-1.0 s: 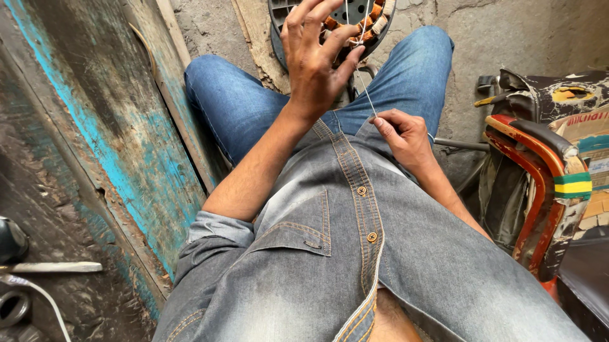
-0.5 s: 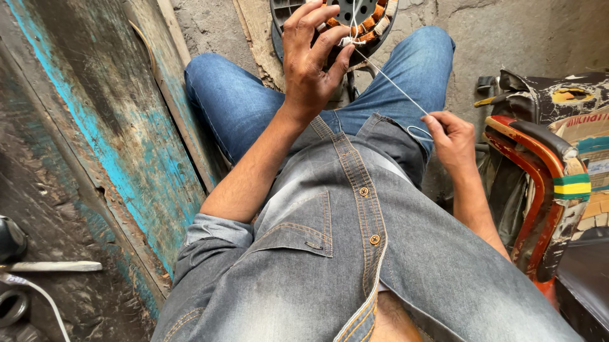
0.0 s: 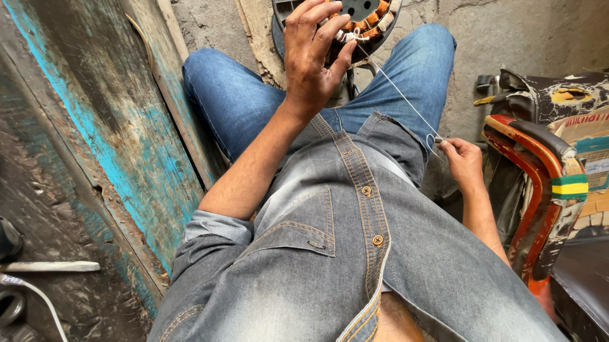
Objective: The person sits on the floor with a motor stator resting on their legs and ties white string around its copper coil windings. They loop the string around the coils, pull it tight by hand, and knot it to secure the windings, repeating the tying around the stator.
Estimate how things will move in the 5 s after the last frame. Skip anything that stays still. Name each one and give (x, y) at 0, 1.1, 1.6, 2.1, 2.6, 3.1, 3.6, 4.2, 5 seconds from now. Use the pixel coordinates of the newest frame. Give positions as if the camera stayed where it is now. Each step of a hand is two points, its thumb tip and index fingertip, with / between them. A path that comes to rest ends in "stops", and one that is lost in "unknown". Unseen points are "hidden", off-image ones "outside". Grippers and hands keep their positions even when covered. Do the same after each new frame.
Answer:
white string: (400, 93) (431, 114) (387, 106) (390, 109) (389, 109) (388, 108) (387, 112) (424, 96) (390, 88)
left hand: (354, 41)/(345, 18) (353, 44)/(354, 29) (355, 42)/(354, 31) (357, 41)/(359, 35) (353, 49)/(355, 37) (358, 50)/(358, 38) (365, 60)/(367, 42) (377, 126)/(378, 138) (395, 128)/(402, 109)
right hand: (438, 133)/(434, 134) (571, 144)/(564, 167) (421, 143)/(430, 153) (433, 135)/(440, 147) (437, 134)/(442, 148) (438, 133)/(443, 146) (444, 135)/(443, 148) (502, 99)/(495, 108) (404, 120)/(401, 110)

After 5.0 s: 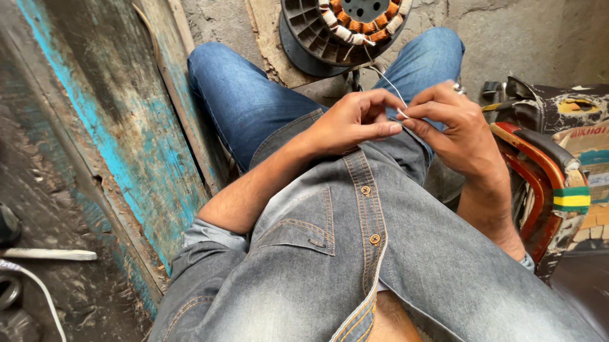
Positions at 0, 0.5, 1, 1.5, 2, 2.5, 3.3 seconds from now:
white string: (395, 91) (392, 111) (378, 76) (402, 44) (369, 73) (331, 52) (374, 68)
left hand: (398, 131)/(406, 112) (400, 129)/(407, 91) (305, 49)/(325, 76) (384, 119)/(389, 60) (256, 44)/(263, 63) (135, 32)/(152, 50) (311, 58)/(299, 84)
right hand: (407, 124)/(405, 114) (398, 112)/(396, 101) (422, 109)/(419, 113) (444, 110)/(442, 113) (492, 105)/(485, 108) (554, 55)/(547, 63) (442, 79)/(437, 75)

